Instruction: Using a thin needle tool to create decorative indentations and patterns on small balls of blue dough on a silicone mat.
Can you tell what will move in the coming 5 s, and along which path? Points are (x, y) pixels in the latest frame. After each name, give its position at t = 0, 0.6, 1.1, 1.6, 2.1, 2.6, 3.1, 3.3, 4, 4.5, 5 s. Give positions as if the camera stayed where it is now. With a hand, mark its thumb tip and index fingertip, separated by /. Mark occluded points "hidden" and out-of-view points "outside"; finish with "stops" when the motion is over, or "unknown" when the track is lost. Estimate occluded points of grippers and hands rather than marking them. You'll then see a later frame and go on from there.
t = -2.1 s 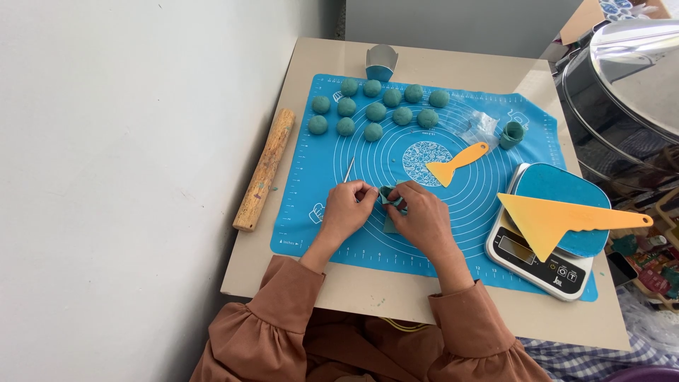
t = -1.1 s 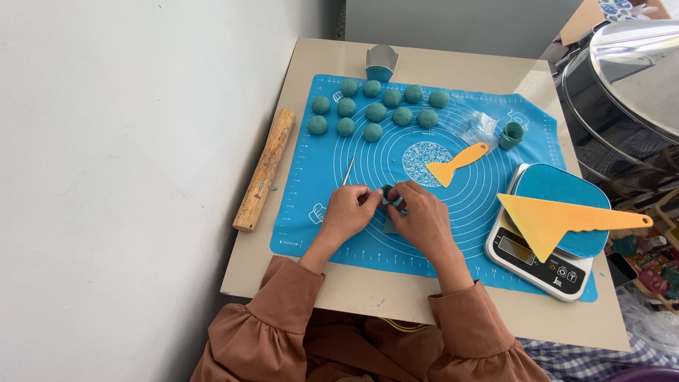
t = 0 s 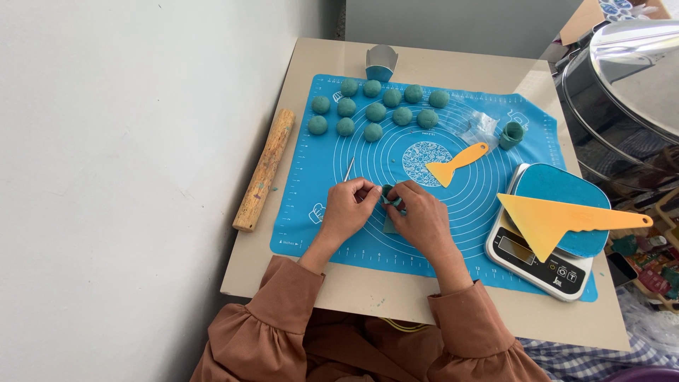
thin metal needle tool: (346, 178) (346, 178) (346, 178) (346, 178) (343, 200) (351, 191) (342, 179) (330, 195) (342, 258) (352, 250) (353, 249)
left hand: (377, 188)/(380, 195) (382, 192)/(385, 195) (385, 199)/(391, 198) (384, 197)/(390, 196) (346, 200)/(340, 199) (351, 196)/(351, 192) (357, 173)/(356, 164) (346, 166)/(346, 185) (362, 245)/(361, 247) (368, 235)/(375, 234) (369, 234)/(375, 233)

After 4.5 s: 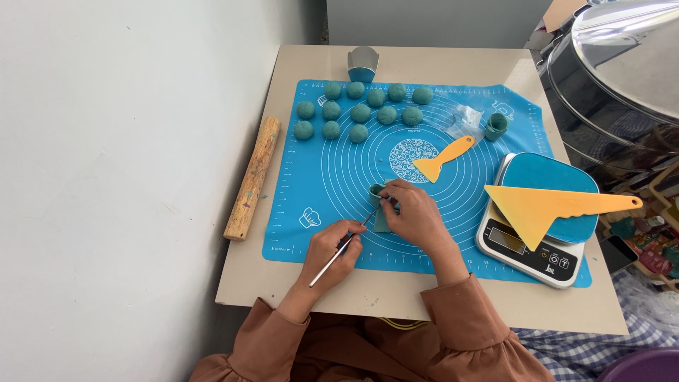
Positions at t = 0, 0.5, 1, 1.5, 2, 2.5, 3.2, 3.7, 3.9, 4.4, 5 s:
thin metal needle tool: (341, 250) (342, 248) (344, 247) (344, 247) (327, 250) (322, 226) (339, 170) (330, 178) stops
left hand: (357, 234)/(364, 232) (358, 233)/(365, 232) (359, 231)/(366, 232) (359, 233)/(365, 234) (340, 230)/(347, 227) (343, 214)/(349, 213) (346, 174)/(332, 177) (379, 188)/(377, 186) stops
right hand: (384, 201)/(380, 196) (384, 202)/(380, 196) (384, 202)/(380, 196) (384, 202)/(379, 196) (398, 199)/(380, 182) (387, 207)/(377, 182) (376, 203)/(377, 188) (415, 182)/(406, 175) (406, 187)/(404, 180) (400, 186)/(402, 180) (390, 202)/(403, 175)

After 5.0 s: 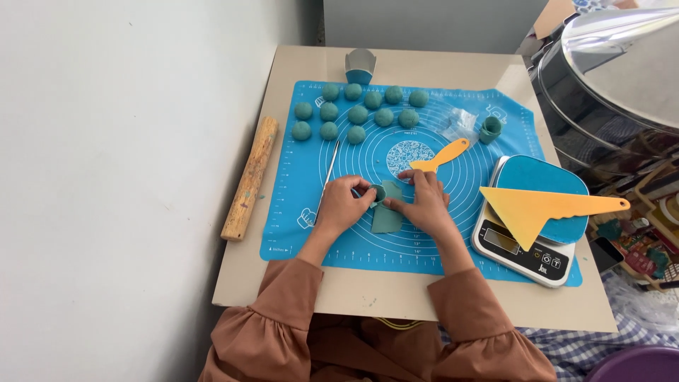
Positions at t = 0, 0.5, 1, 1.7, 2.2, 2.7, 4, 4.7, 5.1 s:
right hand: (387, 202)/(400, 175) (393, 200)/(401, 175) (399, 205)/(403, 172) (385, 196)/(402, 169) (398, 189)/(399, 171) (398, 182)/(398, 182) (390, 204)/(392, 188) (391, 210)/(382, 204) (379, 210)/(377, 208)

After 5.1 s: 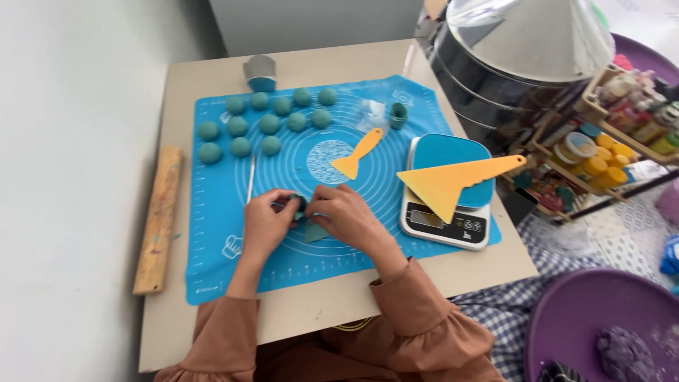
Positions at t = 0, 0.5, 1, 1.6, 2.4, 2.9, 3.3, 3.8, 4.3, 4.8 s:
teal dough strip rolled into a cup: (300, 206) (302, 208) (305, 203) (311, 201) stops
left hand: (296, 201)/(297, 195) (303, 203)/(303, 196) (302, 197)/(303, 189) (303, 198)/(303, 191) (313, 219)/(304, 214) (312, 214)/(307, 215) (315, 219)/(309, 215) stops
right hand: (312, 217)/(308, 216) (313, 222)/(307, 218) (312, 217)/(310, 212) (317, 216)/(312, 207) (315, 214)/(313, 207) (324, 217)/(312, 207) (326, 214)/(316, 206) (322, 217)/(314, 208) (310, 214)/(313, 207) (312, 208)/(314, 207)

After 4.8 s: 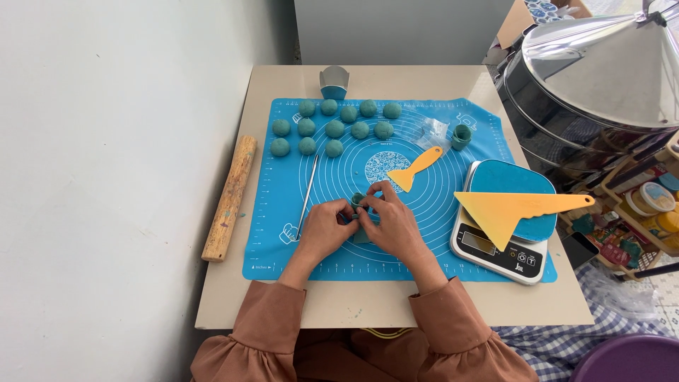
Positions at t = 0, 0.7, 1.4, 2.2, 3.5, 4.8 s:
thin metal needle tool: (308, 195) (308, 195) (308, 195) (306, 195) (301, 211) (306, 215)
left hand: (362, 220)/(356, 220) (355, 218)/(354, 214) (349, 213)/(352, 211) (302, 207)/(301, 210) (329, 211)/(342, 212) (332, 215)/(344, 220)

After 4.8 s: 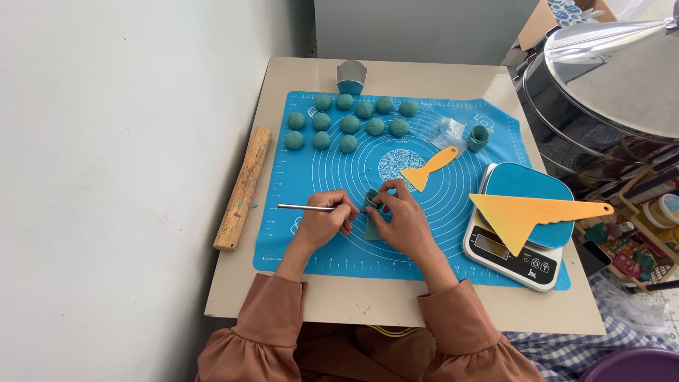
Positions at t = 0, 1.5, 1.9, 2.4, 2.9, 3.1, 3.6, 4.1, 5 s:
thin metal needle tool: (320, 209) (328, 214) (331, 214) (335, 220) (331, 219) (330, 221) (330, 221) (334, 223) (339, 231)
left hand: (345, 211)/(357, 216) (353, 216)/(364, 222) (355, 216)/(366, 221) (358, 219)/(371, 220) (359, 221)/(361, 221) (361, 222)/(363, 221) (360, 218)/(362, 223) (361, 218)/(361, 224) (368, 224)/(370, 227)
right hand: (368, 209)/(372, 206) (370, 217)/(371, 207) (370, 216)/(371, 207) (372, 216)/(371, 206) (379, 218)/(372, 206) (380, 219)/(372, 205) (379, 218)/(372, 205) (381, 217)/(371, 204) (386, 215)/(371, 204)

